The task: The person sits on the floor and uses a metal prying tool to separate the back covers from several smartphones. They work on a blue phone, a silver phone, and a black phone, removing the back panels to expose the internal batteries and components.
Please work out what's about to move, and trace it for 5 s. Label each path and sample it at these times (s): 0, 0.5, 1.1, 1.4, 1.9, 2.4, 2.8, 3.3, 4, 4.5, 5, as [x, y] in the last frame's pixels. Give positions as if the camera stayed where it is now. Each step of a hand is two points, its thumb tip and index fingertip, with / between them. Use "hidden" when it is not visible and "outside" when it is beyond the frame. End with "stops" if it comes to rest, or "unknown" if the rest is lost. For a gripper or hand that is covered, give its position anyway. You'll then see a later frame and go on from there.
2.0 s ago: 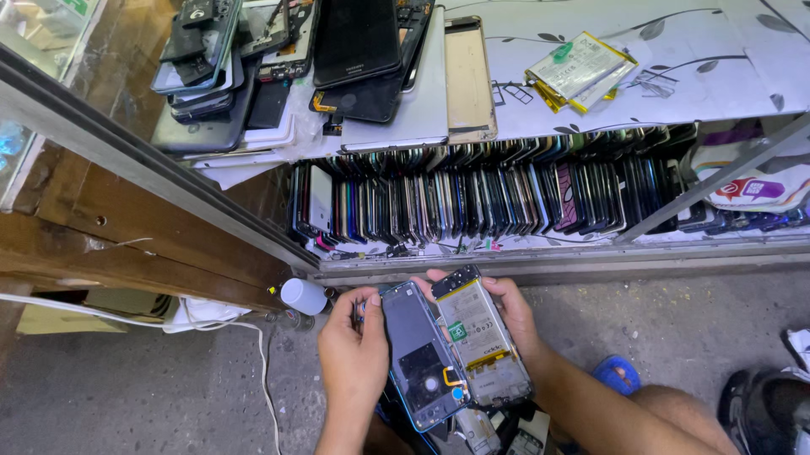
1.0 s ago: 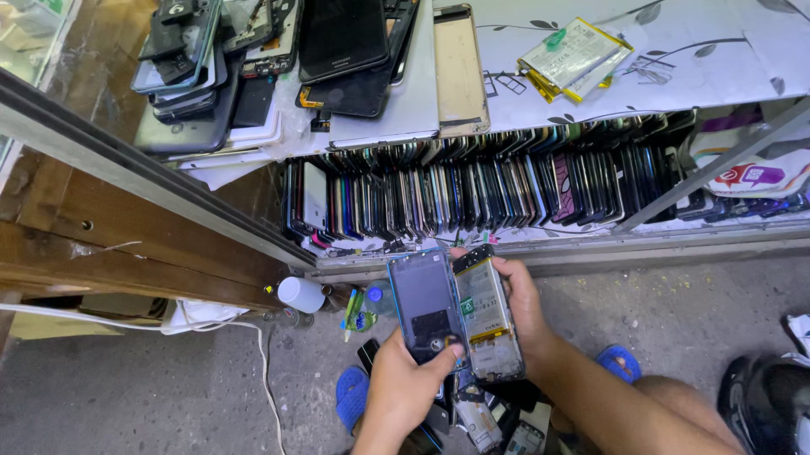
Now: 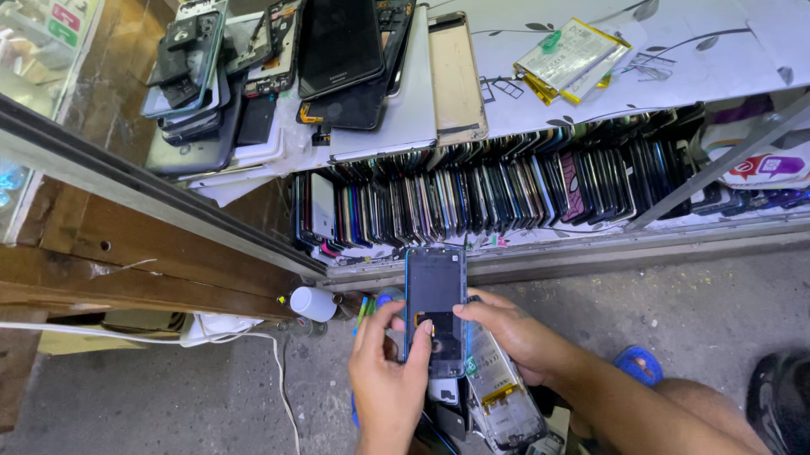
blue phone back cover: [435, 311] [434, 318] [442, 287] [445, 282] [438, 290] [434, 290] [432, 300] [463, 296] [493, 303] [465, 289] [457, 286]
blue phone body with screen: [499, 383] [499, 382] [457, 376] [455, 374] [467, 374] [474, 372] [485, 377] [494, 312] [507, 304] [487, 297] [493, 325]
left hand: [424, 330]/[403, 309] [420, 328]/[409, 321] [424, 321]/[407, 294] [422, 323]/[414, 297] [411, 317]/[407, 310] [417, 324]/[412, 314] [422, 332]/[420, 323] [451, 337]/[444, 302] [488, 353]/[478, 300] [463, 332]/[466, 330] [460, 317]/[449, 310]
right hand: [460, 309]/[439, 305] [454, 316]/[431, 310] [456, 305]/[441, 294] [458, 306]/[445, 297] [453, 303]/[439, 292] [455, 300]/[437, 290] [456, 305]/[435, 293] [518, 239]/[460, 259] [543, 236]/[489, 241] [524, 235]/[499, 234] [495, 256]/[474, 274]

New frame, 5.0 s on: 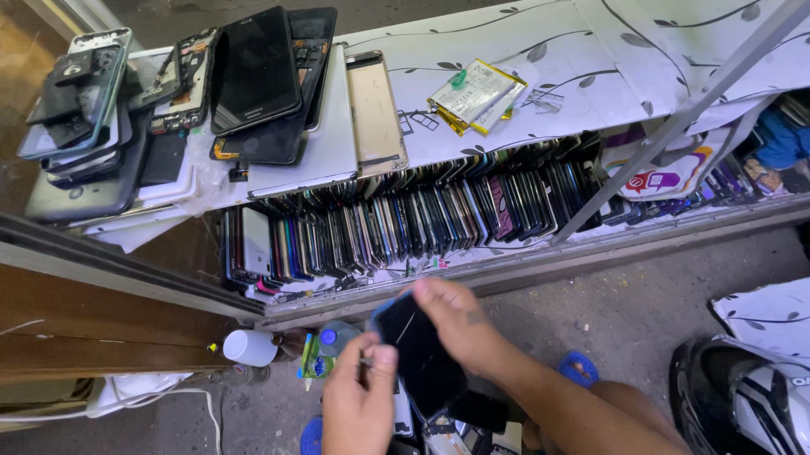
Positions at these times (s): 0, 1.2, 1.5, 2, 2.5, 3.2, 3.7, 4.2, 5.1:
blue phone back cover: [383, 318] [396, 335] [392, 346] [383, 330] [376, 322] [391, 325] [403, 342] [370, 326] [367, 326]
blue phone body with screen: [420, 354] [420, 344] [413, 353] [403, 381] [377, 343] [404, 338] [425, 357] [410, 351] [391, 327]
left hand: [386, 349]/[377, 343] [409, 365]/[404, 372] [409, 369]/[392, 389] [363, 344]/[354, 373] [340, 349]/[337, 343] [362, 362]/[351, 371] [411, 365]/[402, 379] [387, 346]/[382, 364] [393, 367]/[405, 364]
right hand: [418, 285]/[399, 304] [401, 337]/[400, 320] [405, 321]/[395, 319] [401, 323]/[382, 343] [396, 352]/[396, 342] [420, 322]/[419, 307] [417, 303]/[415, 296] [407, 292]/[388, 315] [412, 290]/[394, 285]

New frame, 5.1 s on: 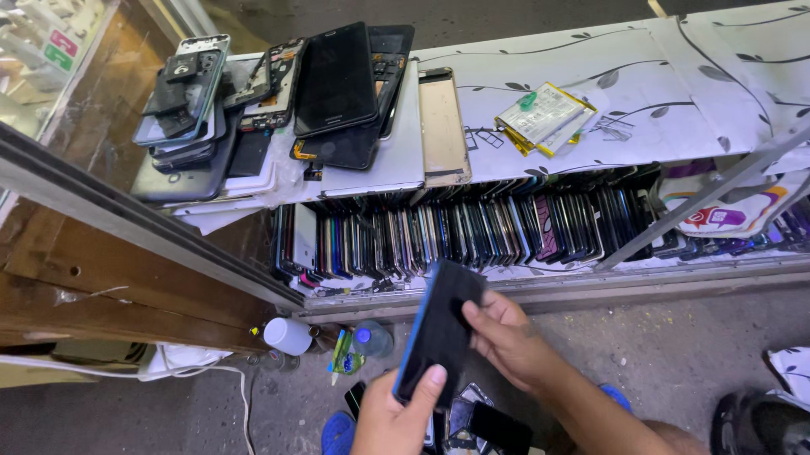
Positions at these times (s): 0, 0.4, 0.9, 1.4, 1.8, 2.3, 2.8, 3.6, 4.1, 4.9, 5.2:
blue phone back cover: [416, 331] [466, 316] [464, 331] [454, 324] [468, 338] [390, 337] [401, 402] [583, 405] [503, 284] hidden hidden
blue phone body with screen: [440, 335] [442, 317] [452, 330] [442, 334] [445, 335] [424, 350] [450, 416] outside [515, 381] hidden hidden
left hand: [440, 375]/[450, 373] [435, 353]/[435, 358] [424, 352]/[413, 341] [412, 344]/[406, 334] [395, 338]/[387, 330] [416, 353]/[421, 351] [390, 426]/[415, 410] [433, 366]/[443, 368] [430, 371]/[442, 372] [403, 363]/[393, 362] [395, 368]/[386, 367]
right hand: [466, 302]/[445, 295] [475, 296]/[411, 309] [472, 308]/[426, 309] [457, 319]/[419, 322] [458, 315]/[413, 326] [438, 328]/[415, 344] [475, 385]/[438, 403] [665, 448]/[657, 447] [585, 381]/[562, 382] [464, 388]/[461, 355] [466, 378]/[470, 346]

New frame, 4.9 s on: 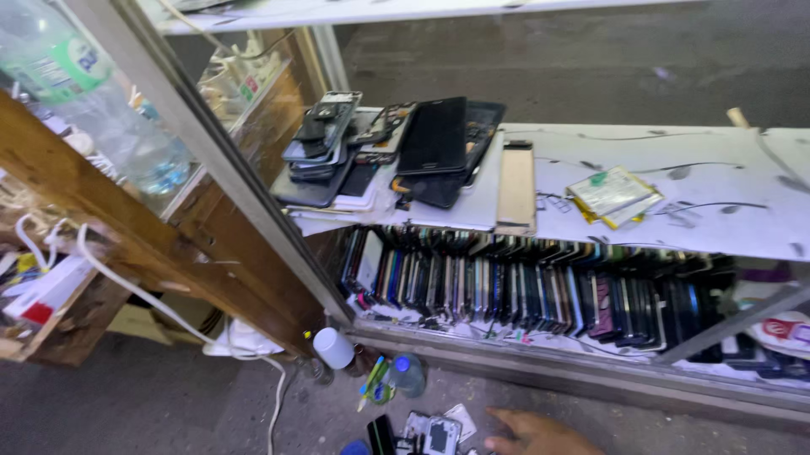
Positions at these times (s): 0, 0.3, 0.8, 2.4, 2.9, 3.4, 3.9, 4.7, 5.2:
black-screened phone body: hidden hidden hidden hidden [492, 419] [500, 400] [490, 396] [492, 402] [496, 396]
silver phone back cover: hidden hidden hidden hidden [466, 412] [480, 396] [472, 397] [475, 403] [478, 395]
thin metal prying tool: hidden hidden [484, 379] hidden hidden hidden hidden hidden [452, 387]
left hand: [442, 402]/[432, 400] [433, 406]/[424, 404] [418, 394]/[400, 388] [390, 279]/[392, 276] [459, 399]/[463, 352] [464, 372]/[473, 354] [457, 370]/[463, 347] [463, 373]/[467, 347] [474, 386]/[471, 343]
right hand: [497, 442]/[499, 413] [500, 437]/[510, 409] [488, 396]/[480, 408] unknown

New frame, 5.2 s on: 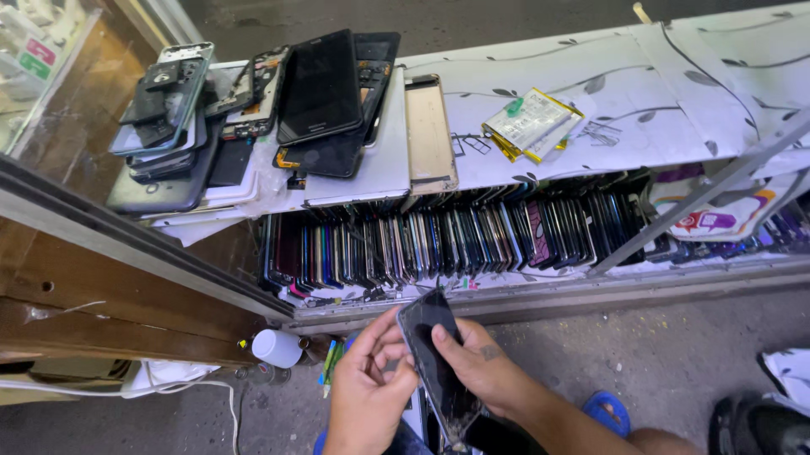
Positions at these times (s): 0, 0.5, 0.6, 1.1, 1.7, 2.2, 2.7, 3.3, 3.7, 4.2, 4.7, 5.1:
black-screened phone body: [440, 364] [466, 330] [467, 329] [444, 353] [458, 380] [425, 321] [465, 323] [467, 328] [462, 324] stops
silver phone back cover: [420, 369] [446, 330] [446, 331] [420, 345] [412, 368] [375, 351] [455, 317] stops
thin metal prying tool: [390, 370] [440, 381] hidden hidden hidden hidden hidden [440, 381] hidden hidden hidden hidden
left hand: [414, 361]/[401, 312] [457, 393]/[450, 348] [454, 384]/[452, 357] [417, 351]/[415, 355] [401, 377]/[418, 344] [372, 374]/[352, 305] [452, 371]/[442, 339] [457, 374]/[446, 323] [453, 375]/[438, 323] [454, 383]/[440, 333] [448, 381]/[439, 345] [445, 381]/[438, 350]
right hand: [437, 327]/[414, 333] [467, 294]/[448, 306] [465, 295]/[446, 307] [443, 327]/[422, 325] [442, 388]/[430, 375] [480, 291]/[456, 288] [490, 288]/[466, 300] [488, 289]/[465, 303] [485, 290]/[463, 305] [480, 287]/[459, 308] [482, 285]/[462, 304] [481, 280]/[463, 300]

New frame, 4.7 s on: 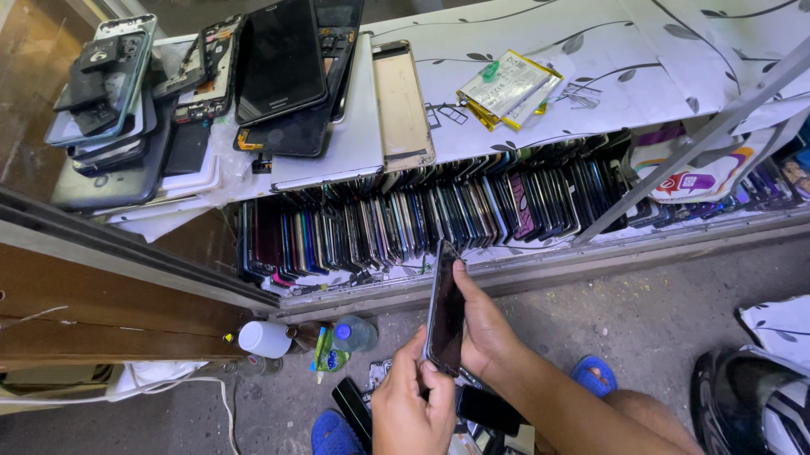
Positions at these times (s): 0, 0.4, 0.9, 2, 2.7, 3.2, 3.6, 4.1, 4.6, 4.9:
black-screened phone body: [445, 307] [444, 306] [452, 308] [421, 341] [410, 354] [437, 346] [437, 343] [439, 345] [436, 339] [437, 331]
silver phone back cover: [433, 306] [431, 305] [437, 308] [398, 342] [368, 330] [389, 373] [350, 371] [302, 376] [243, 370] [213, 370]
left hand: [430, 367]/[419, 331] [428, 367]/[419, 336] [434, 378]/[436, 355] [399, 357]/[401, 355] [373, 349]/[367, 317] [358, 339]/[345, 308] [311, 335]/[301, 305] [260, 335]/[259, 307] [181, 349]/[197, 293] [103, 372]/[152, 293]
right hand: [460, 267]/[441, 288] [459, 263]/[442, 284] [462, 258]/[441, 265] [413, 300]/[402, 300] [387, 379]/[392, 302] [434, 315]/[400, 328] [444, 297]/[379, 302] [442, 293]/[368, 306] [437, 291]/[372, 303] [438, 284]/[375, 295]

